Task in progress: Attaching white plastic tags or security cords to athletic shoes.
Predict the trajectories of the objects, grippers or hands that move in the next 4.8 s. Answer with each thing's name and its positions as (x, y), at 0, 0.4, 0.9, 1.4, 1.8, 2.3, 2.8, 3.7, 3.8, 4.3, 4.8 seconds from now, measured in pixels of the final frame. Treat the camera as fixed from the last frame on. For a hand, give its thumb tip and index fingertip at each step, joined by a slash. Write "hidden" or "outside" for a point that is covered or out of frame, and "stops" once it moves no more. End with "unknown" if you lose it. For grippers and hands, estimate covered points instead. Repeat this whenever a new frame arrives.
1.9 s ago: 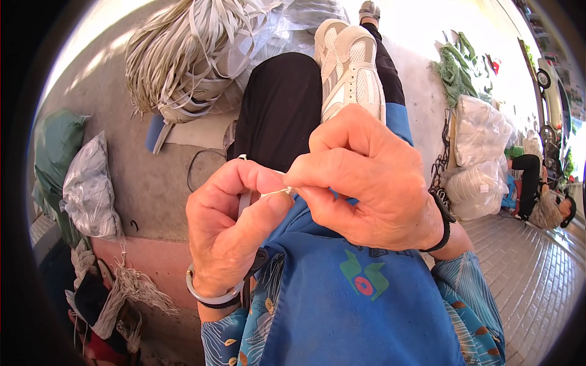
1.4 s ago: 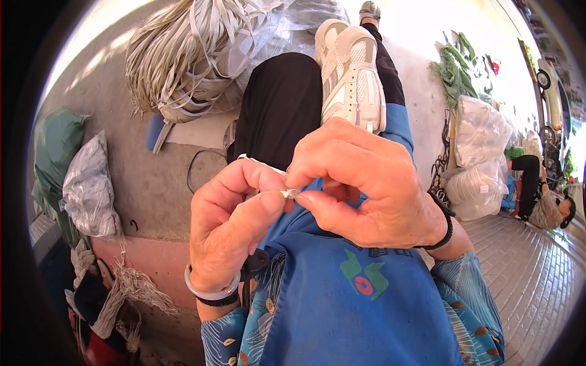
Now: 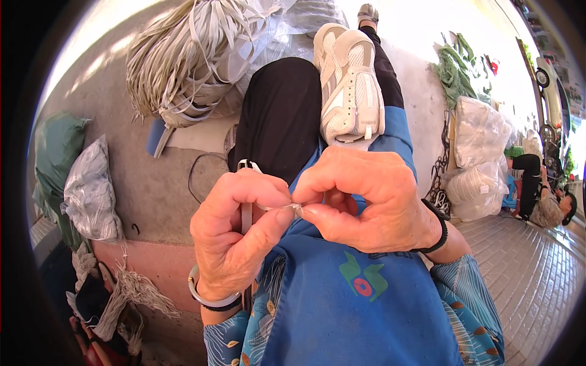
white flat shoelace: (291, 208) (288, 208) (289, 208) (289, 200) (292, 200) (286, 202) (276, 195) (291, 182) (291, 182) (293, 189) (297, 192)
left hand: (290, 213)/(279, 201) (286, 213)/(280, 197) (287, 210)/(281, 194) (291, 205)/(288, 188) (291, 208)/(290, 192) (294, 204)/(286, 189) (287, 199)/(290, 190) (285, 199)/(275, 189) (285, 199)/(277, 190) (280, 197)/(279, 193) (285, 197)/(291, 197)
right hand: (313, 207)/(306, 201) (312, 210)/(305, 206) (315, 210)/(313, 209) (320, 195)/(319, 195) (325, 187)/(321, 185) (320, 196)/(316, 196) (323, 199)/(314, 201) (312, 189)/(305, 179) (311, 189)/(305, 179) (318, 185)/(312, 181) (324, 189)/(313, 181)

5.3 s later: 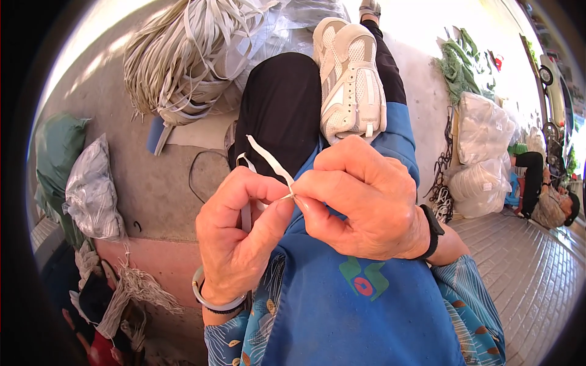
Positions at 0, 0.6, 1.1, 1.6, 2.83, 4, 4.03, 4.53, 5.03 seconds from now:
white flat shoelace: (290, 187) (293, 185) (289, 192) (290, 190) (256, 163) (262, 282) (263, 285) (265, 277) (268, 274)
left hand: (287, 200)/(282, 196) (289, 198)/(283, 195) (294, 197)/(283, 190) (285, 195)/(277, 197) (241, 166)/(240, 170) outside outside outside outside
right hand: (313, 193)/(305, 185) (314, 188)/(306, 183) (318, 184)/(315, 185) (315, 195)/(311, 193) (312, 246)/(313, 250) outside outside outside outside

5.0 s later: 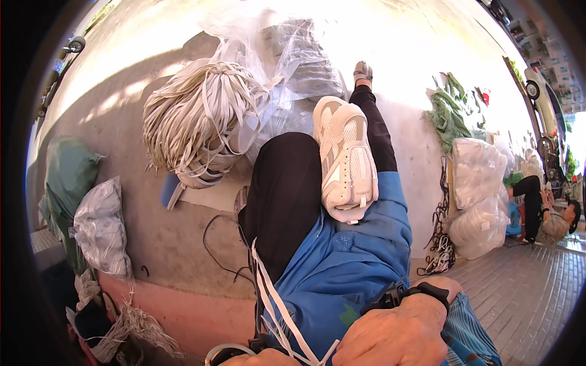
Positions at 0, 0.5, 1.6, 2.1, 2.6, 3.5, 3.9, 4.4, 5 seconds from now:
white flat shoelace: (286, 318) (286, 319) (294, 313) (318, 294) (313, 277) (326, 257) (334, 256) (359, 254) (379, 261)
left hand: outside outside outside (299, 295)/(294, 287) (302, 283)/(301, 276) (318, 268)/(315, 262) (327, 268)/(321, 259) (350, 270)/(353, 265) (370, 273)/(369, 269)
right hand: outside outside outside (331, 304)/(320, 299) (332, 277)/(323, 272) (335, 271)/(340, 264) (349, 264)/(353, 260) (374, 257)/(379, 257) (390, 267)/(400, 266)

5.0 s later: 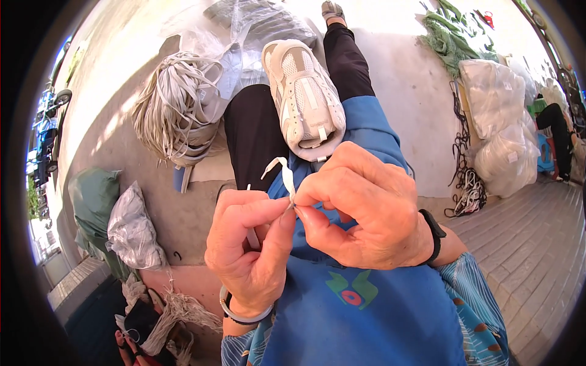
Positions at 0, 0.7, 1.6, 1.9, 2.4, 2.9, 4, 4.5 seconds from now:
white flat shoelace: (291, 193) (285, 201) (273, 203) (277, 198) (273, 208) (275, 215) (299, 177) (303, 177)
left hand: (291, 211)/(280, 204) (283, 216)/(274, 213) (274, 216)/(262, 212) (277, 214)/(267, 210) (264, 212)/(254, 208) (263, 222)/(271, 216) (292, 189)/(289, 187) (301, 194)/(296, 194)
right hand: (314, 201)/(310, 199) (317, 174)/(312, 171) (295, 207)/(286, 205) (298, 203)/(291, 203) (293, 218)/(283, 203) (294, 205)/(280, 201) (315, 185)/(312, 174) (322, 182)/(320, 179)

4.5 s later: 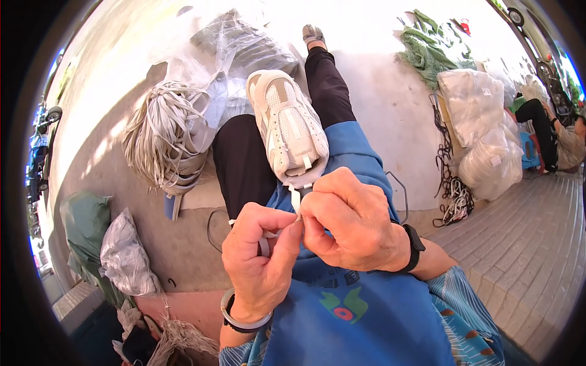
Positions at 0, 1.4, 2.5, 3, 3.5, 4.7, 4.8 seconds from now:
white flat shoelace: (297, 206) hidden hidden (320, 187) (314, 197) (300, 200) (300, 200)
left hand: (296, 221)/(291, 222) (334, 199)/(323, 200) (312, 197)/(310, 204) (310, 194)/(312, 193) (310, 210)/(305, 204) (298, 213)/(296, 212) (296, 213)/(295, 213)
right hand: (314, 209)/(313, 208) (334, 190)/(333, 187) (324, 185)/(325, 177) (331, 204)/(336, 199) (328, 206)/(332, 203) (320, 210)/(325, 211) (320, 210)/(324, 211)

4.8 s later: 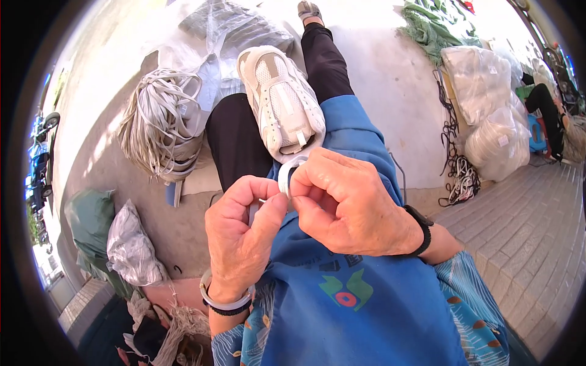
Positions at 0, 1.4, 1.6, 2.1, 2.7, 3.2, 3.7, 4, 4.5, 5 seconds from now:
white flat shoelace: (284, 183) (293, 185) (292, 183) (294, 199) (286, 196) (272, 194) (275, 210) (273, 205) (265, 205) (269, 207)
left hand: (281, 197)/(280, 197) (295, 197)/(287, 186) (292, 199)/(287, 196) (288, 206)/(288, 210) (279, 205)/(281, 209) (263, 197)/(267, 207) (261, 203)/(275, 217) (251, 215)/(259, 208) (258, 223)/(257, 215) (266, 219)/(258, 219)
right hand: (307, 192)/(310, 194) (308, 187)/(311, 192) (308, 193)/(312, 196) (310, 199)/(309, 203) (305, 203)/(303, 204) (299, 198)/(299, 194) (295, 201)/(275, 191) (297, 200)/(297, 199) (296, 200)/(291, 190) (286, 213)/(275, 211)

